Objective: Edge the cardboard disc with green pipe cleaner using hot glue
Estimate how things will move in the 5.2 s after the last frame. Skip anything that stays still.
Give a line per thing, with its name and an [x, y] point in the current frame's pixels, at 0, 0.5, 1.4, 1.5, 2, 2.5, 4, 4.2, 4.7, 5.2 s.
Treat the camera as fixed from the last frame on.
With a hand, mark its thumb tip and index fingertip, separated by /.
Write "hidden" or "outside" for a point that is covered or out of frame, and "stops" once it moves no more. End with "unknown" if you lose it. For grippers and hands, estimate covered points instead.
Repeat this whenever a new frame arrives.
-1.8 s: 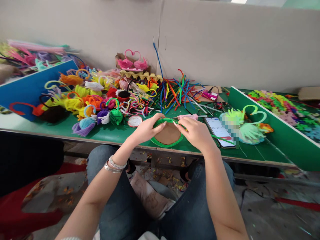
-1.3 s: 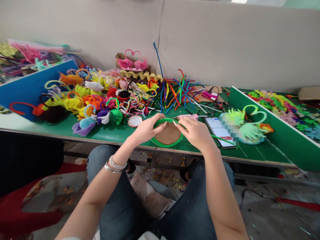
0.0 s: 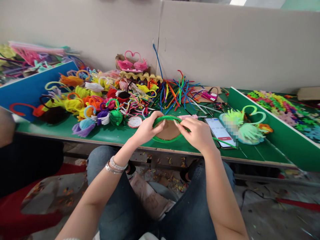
cardboard disc edged with green pipe cleaner: [167, 129] [168, 129] [168, 127] [168, 127] [169, 127] [170, 130] [171, 133] [171, 133] [170, 135] [168, 137]
left hand: [165, 122]/[164, 118] [164, 120]/[162, 117] [161, 119]/[160, 115] [161, 118]/[160, 115] [161, 117]/[159, 114] [162, 124]/[158, 120] [162, 127]/[158, 125] [162, 126]/[158, 126] [158, 121]/[155, 129] [163, 127]/[160, 127]
right hand: [178, 124]/[180, 130] [180, 124]/[183, 129] [182, 121]/[185, 127] [182, 120]/[186, 125] [183, 119]/[182, 119] [180, 121]/[181, 120] [179, 124]/[179, 121] [180, 124]/[179, 121] [179, 125]/[178, 123] [176, 128]/[176, 127]

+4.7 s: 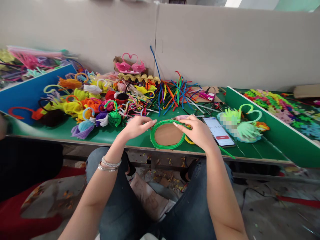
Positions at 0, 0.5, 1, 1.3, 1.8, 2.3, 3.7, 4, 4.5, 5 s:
left hand: [156, 121]/[153, 129] [161, 127]/[158, 127] [160, 129]/[158, 128] stops

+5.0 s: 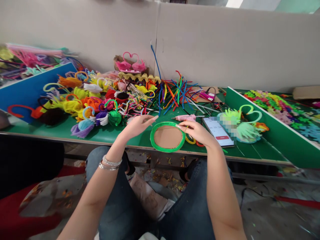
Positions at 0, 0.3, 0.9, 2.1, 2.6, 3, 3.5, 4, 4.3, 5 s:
left hand: [156, 118]/[157, 121] [158, 130]/[158, 125] [158, 129]/[158, 126] [160, 126]/[162, 129] [161, 130]/[160, 128] [161, 133]/[159, 130] [160, 134]/[161, 129] [159, 134]/[161, 129] [159, 134]/[161, 128] [158, 127]/[158, 122]
right hand: [178, 127]/[176, 127] [179, 126]/[177, 127] [179, 127]/[176, 127] [181, 125]/[177, 124] [179, 127]/[176, 126] [179, 128]/[176, 126] [176, 129]/[174, 120] [173, 131]/[171, 126] [173, 130]/[171, 125] [181, 123]/[186, 116]

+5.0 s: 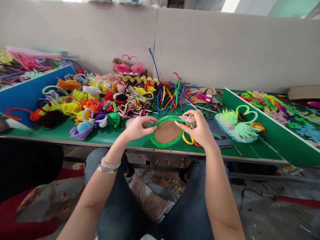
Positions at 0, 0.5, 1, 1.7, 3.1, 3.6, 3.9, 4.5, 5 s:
right hand: [179, 124]/[183, 117] [179, 121]/[183, 124] [178, 121]/[187, 121] [176, 122]/[176, 120] [172, 125]/[172, 122] [177, 122]/[180, 124] [176, 122]/[181, 127] [175, 123]/[180, 129] [178, 122]/[181, 126]

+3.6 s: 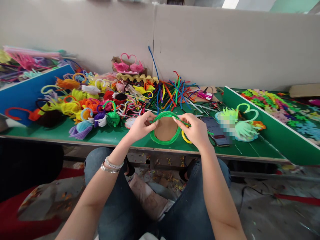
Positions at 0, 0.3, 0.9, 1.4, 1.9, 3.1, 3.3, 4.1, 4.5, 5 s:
left hand: [159, 122]/[155, 121] [159, 124]/[156, 122] [160, 126]/[157, 123] [158, 124]/[155, 122] [156, 125]/[160, 116] [159, 125]/[157, 119] [159, 124]/[159, 118] [159, 123]/[158, 118] [157, 119]/[156, 115] [157, 121]/[156, 116]
right hand: [176, 121]/[180, 123] [176, 121]/[180, 126] [175, 121]/[180, 128] [178, 121]/[180, 125] [176, 122]/[182, 129] [173, 125]/[180, 131] [174, 125]/[179, 131] [177, 123]/[183, 130] [178, 120]/[180, 126] [176, 120]/[181, 128]

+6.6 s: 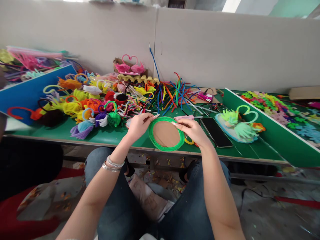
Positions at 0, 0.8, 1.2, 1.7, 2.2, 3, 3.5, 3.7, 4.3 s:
cardboard disc edged with green pipe cleaner: [166, 133] [167, 130] [167, 133] [168, 132] [168, 132] [170, 127] [173, 123] stops
left hand: [155, 116]/[154, 118] [154, 115]/[152, 120] [153, 119]/[152, 121] [149, 112]/[145, 121] [143, 111]/[141, 117] [154, 117]/[153, 121] [161, 127]/[161, 126] [161, 129]/[161, 127] [160, 128]/[158, 126]
right hand: [174, 125]/[173, 126] [176, 122]/[176, 125] [175, 124]/[175, 125] [177, 122]/[176, 125] [177, 123]/[177, 125] [180, 119]/[180, 122] [184, 116]/[184, 119] stops

